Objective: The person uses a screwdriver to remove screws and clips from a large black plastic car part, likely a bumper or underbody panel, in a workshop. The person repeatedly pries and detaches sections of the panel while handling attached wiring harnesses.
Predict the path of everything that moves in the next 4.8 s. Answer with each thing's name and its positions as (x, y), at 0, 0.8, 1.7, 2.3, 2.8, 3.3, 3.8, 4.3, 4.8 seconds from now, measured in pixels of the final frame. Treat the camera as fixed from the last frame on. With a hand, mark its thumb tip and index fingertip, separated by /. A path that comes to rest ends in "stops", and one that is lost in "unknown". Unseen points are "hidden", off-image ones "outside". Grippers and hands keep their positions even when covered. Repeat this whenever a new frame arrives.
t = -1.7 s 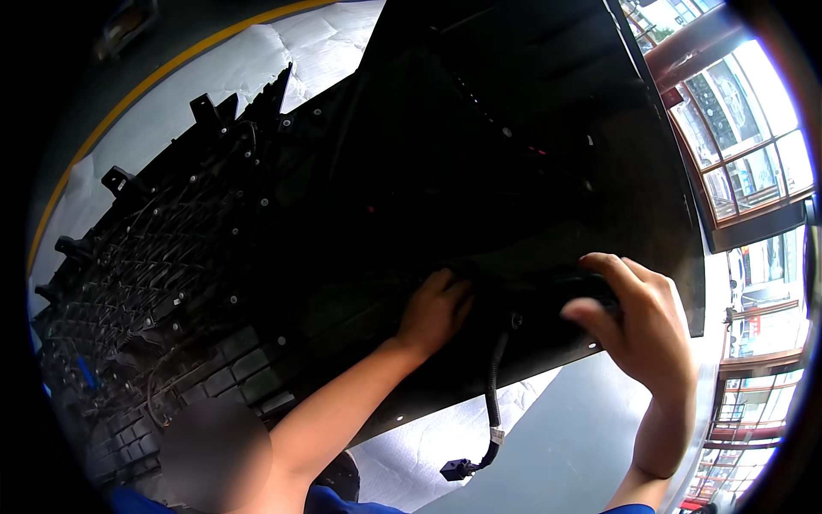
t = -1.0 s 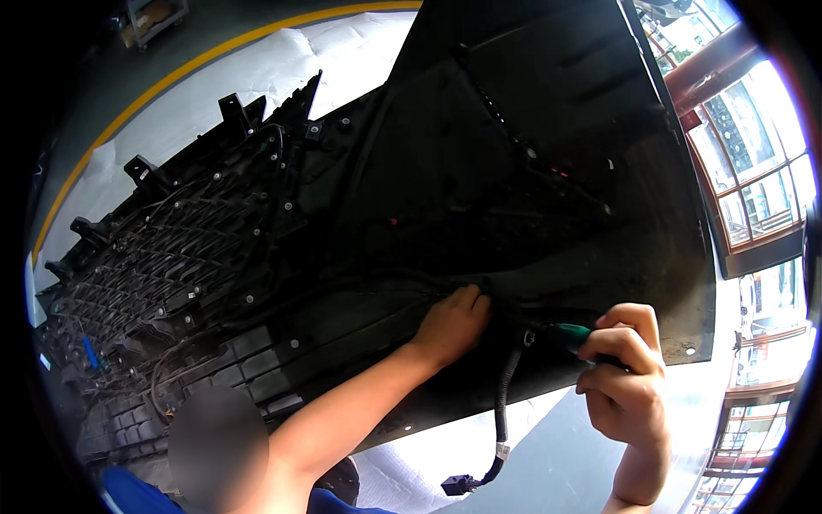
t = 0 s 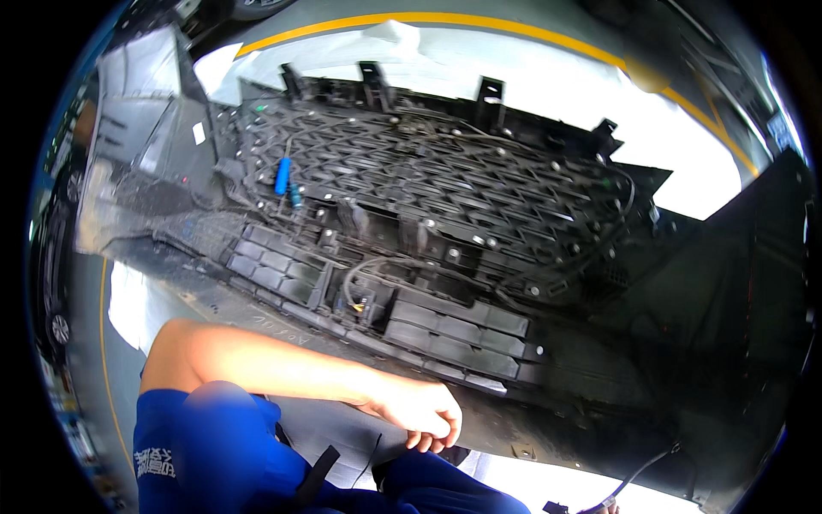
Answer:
green-handled screwdriver: outside (230, 330) (223, 392) stops
blue-handled forked clip pry tool: (283, 173) (283, 173) (283, 173) (283, 173) (281, 149) (307, 237) (304, 228) (310, 231) (312, 236)
black wiring harness: (408, 263) (408, 263) (408, 263) (408, 263) (408, 263) (408, 263) (312, 219) (311, 214) (299, 214)
left hand: (441, 435)/(445, 446) (227, 371)/(230, 369) (201, 382)/(196, 376) (175, 366)/(167, 356) (230, 252)/(231, 242) (284, 222)/(289, 197) (288, 216)/(290, 198) (288, 217)/(290, 198) (278, 216)/(283, 196)
right hand: outside/(615, 512) (246, 348)/(245, 325) (224, 402)/(223, 393) (292, 182)/(314, 165) (278, 162)/(288, 170) (303, 249)/(314, 242) (304, 232)/(313, 235) (310, 236)/(317, 233) (315, 245)/(322, 234)

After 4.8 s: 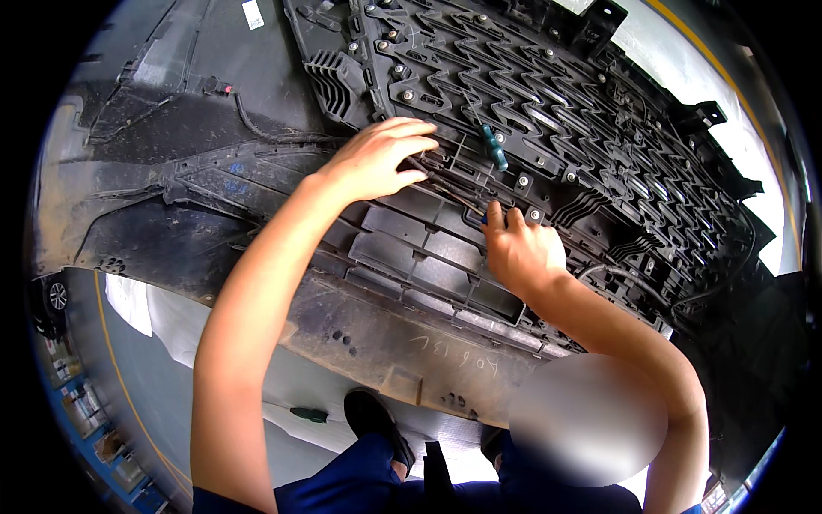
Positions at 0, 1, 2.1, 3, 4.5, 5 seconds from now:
blue-handled forked clip pry tool: (485, 218) (385, 184) (346, 187) (351, 163) (623, 311) (619, 298)
black wiring harness: (424, 164) (289, 142) (292, 139) (289, 145) (586, 260) (595, 257)
left hand: (417, 174)/(427, 142) (306, 143)/(304, 126) (315, 138)/(307, 132) (303, 141)/(298, 138) (569, 268)/(562, 246) (569, 256)/(564, 243)
right hand: (495, 235)/(499, 216) (396, 202)/(399, 186) (347, 200)/(356, 188) (359, 177)/(356, 158) (624, 320)/(620, 313) (621, 308)/(614, 297)

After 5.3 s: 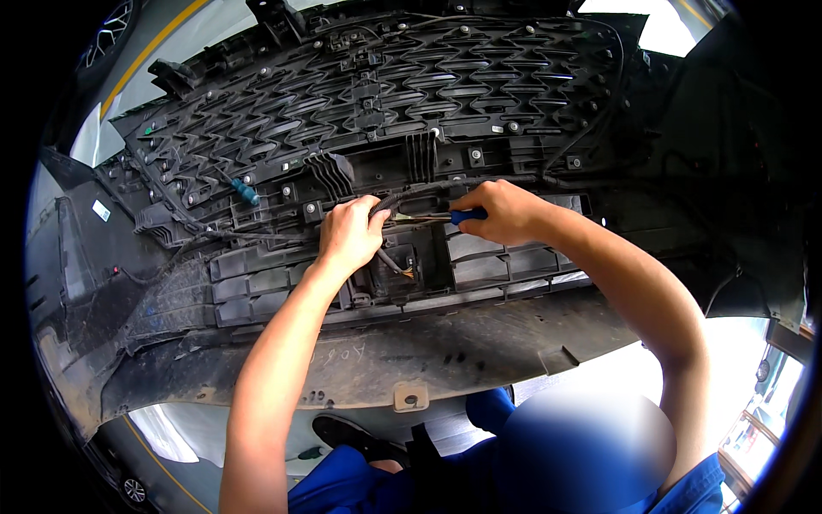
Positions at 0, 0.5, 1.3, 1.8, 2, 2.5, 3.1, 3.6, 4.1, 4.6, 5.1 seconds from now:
blue-handled forked clip pry tool: (459, 216) (452, 223) (465, 214) (471, 277) (467, 276) (467, 277) (461, 298) (468, 266) (465, 267) (490, 236) (461, 272)
left hand: (385, 212)/(376, 202) (383, 213)/(377, 202) (381, 217)/(375, 201) (416, 284)/(407, 251) (418, 280)/(409, 250) (420, 279)/(410, 249) (420, 281)/(411, 250) (419, 279)/(413, 250) (418, 278)/(413, 251) (419, 266)/(395, 261) (416, 266)/(398, 270)
right hand: (464, 226)/(454, 214) (458, 232)/(449, 215) (470, 227)/(456, 208) (474, 281)/(491, 292) (473, 280)/(488, 291) (473, 280)/(488, 291) (466, 295)/(485, 298) (476, 270)/(493, 276) (472, 270)/(493, 277) (493, 242)/(508, 251) (467, 276)/(484, 281)

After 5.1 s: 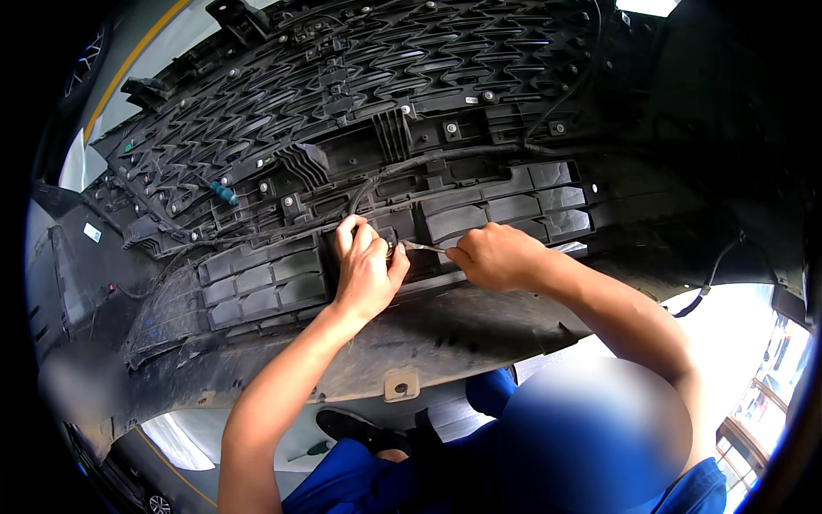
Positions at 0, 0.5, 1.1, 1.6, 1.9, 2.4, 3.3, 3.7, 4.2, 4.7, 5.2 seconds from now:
blue-handled forked clip pry tool: (447, 252) (440, 247) (443, 247) (445, 246) (447, 246) (435, 246) (432, 249) (445, 228) (516, 225) (580, 207) (590, 209)
black wiring harness: (378, 179) (378, 176) (377, 177) (376, 177) (377, 177) (391, 167) (394, 170) (361, 166) (380, 161) (420, 109) (464, 130)
left hand: (400, 249)/(382, 255) (399, 249)/(385, 254) (402, 248)/(385, 255) (401, 248)/(384, 258) (400, 249)/(384, 256) (391, 250)/(369, 264) (394, 237)/(369, 258) (328, 211)/(323, 184) (424, 173)/(424, 152) (432, 116)/(430, 99) (499, 150)/(518, 117)
right hand: (453, 255)/(472, 259) (450, 254)/(466, 256) (450, 257)/(463, 239) (445, 256)/(468, 238) (452, 256)/(471, 241) (457, 261)/(463, 252) (438, 257)/(450, 242) (456, 232)/(464, 227) (513, 250)/(517, 214) (590, 223)/(594, 224) (598, 224)/(601, 228)

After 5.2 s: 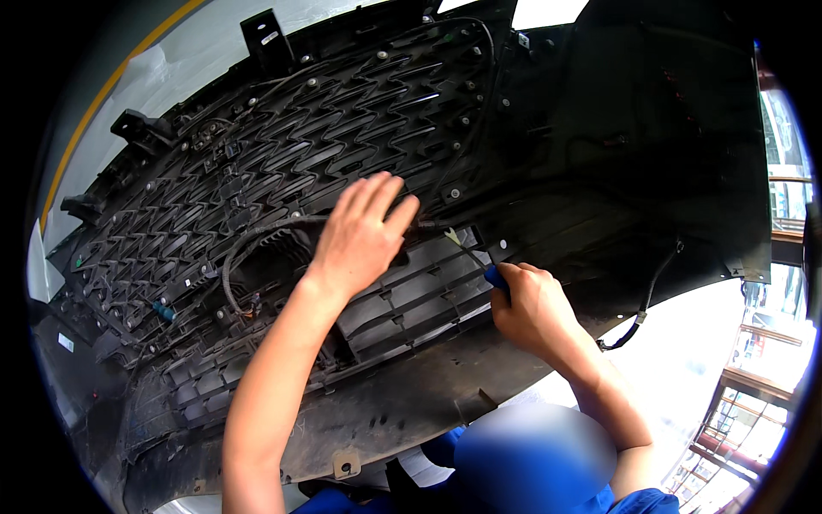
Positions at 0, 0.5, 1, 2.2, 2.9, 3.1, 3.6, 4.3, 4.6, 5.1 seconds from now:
blue-handled forked clip pry tool: (493, 275) (501, 251) (482, 236) (448, 251) (449, 273) (447, 263) (474, 244) (477, 237) (469, 237) (461, 238)
black wiring harness: (353, 224) (369, 221) (365, 217) (355, 212) (349, 221) (343, 220) (346, 222) (340, 220) (337, 223) (341, 232)
left hand: (393, 234)/(404, 197) (428, 227)/(437, 201) (431, 225)/(437, 203) (398, 230)/(410, 210) (406, 235)/(408, 215) (403, 235)/(404, 216) (403, 239)/(406, 222) (404, 234)/(406, 216) (399, 238)/(402, 219) (412, 236)/(412, 222)
right hand: (502, 289)/(508, 290) (520, 260)/(518, 256) (498, 242)/(506, 247) (447, 279)/(453, 281) (454, 304)/(455, 293) (452, 289)/(456, 287) (501, 261)/(472, 238) (486, 245)/(473, 241) (490, 251)/(478, 236) (498, 251)/(461, 233)

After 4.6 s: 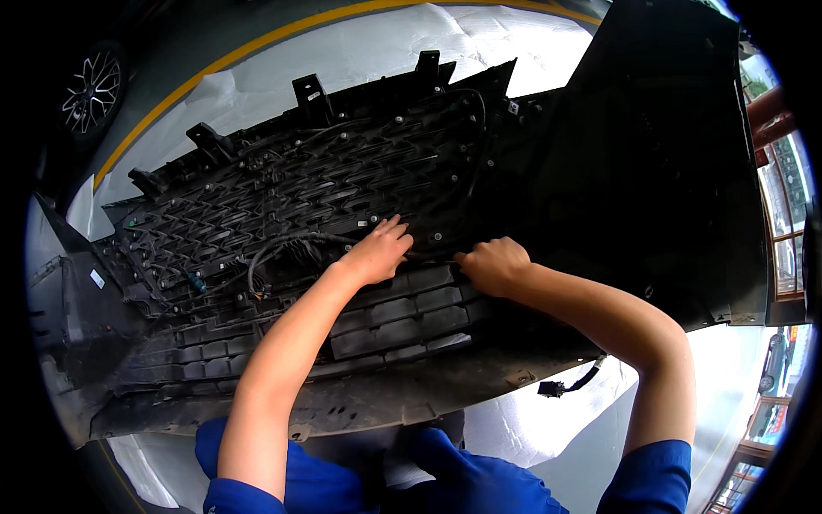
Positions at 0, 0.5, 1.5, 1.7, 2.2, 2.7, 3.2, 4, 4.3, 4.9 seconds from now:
blue-handled forked clip pry tool: (455, 261) (448, 261) (567, 294) (567, 296) (541, 286) (538, 271) (522, 285) (517, 286) (519, 284) (509, 285)
black wiring harness: (353, 240) (355, 246) (422, 261) (423, 262) (424, 264) (422, 259) stops
left hand: (401, 259)/(404, 244) (409, 256)/(410, 245) (496, 253)/(502, 236) (493, 250)/(492, 241) (499, 239)/(496, 235) (499, 235)/(496, 232) (494, 238)/(493, 233) stops
right hand: (470, 273)/(464, 262) (478, 274)/(449, 258) (569, 306)/(572, 296) (565, 305)/(570, 296) (546, 294)/(547, 288) (535, 287)/(542, 287) (519, 289)/(522, 287) (510, 285)/(511, 278) (516, 284)/(515, 280) (497, 287)/(514, 274)

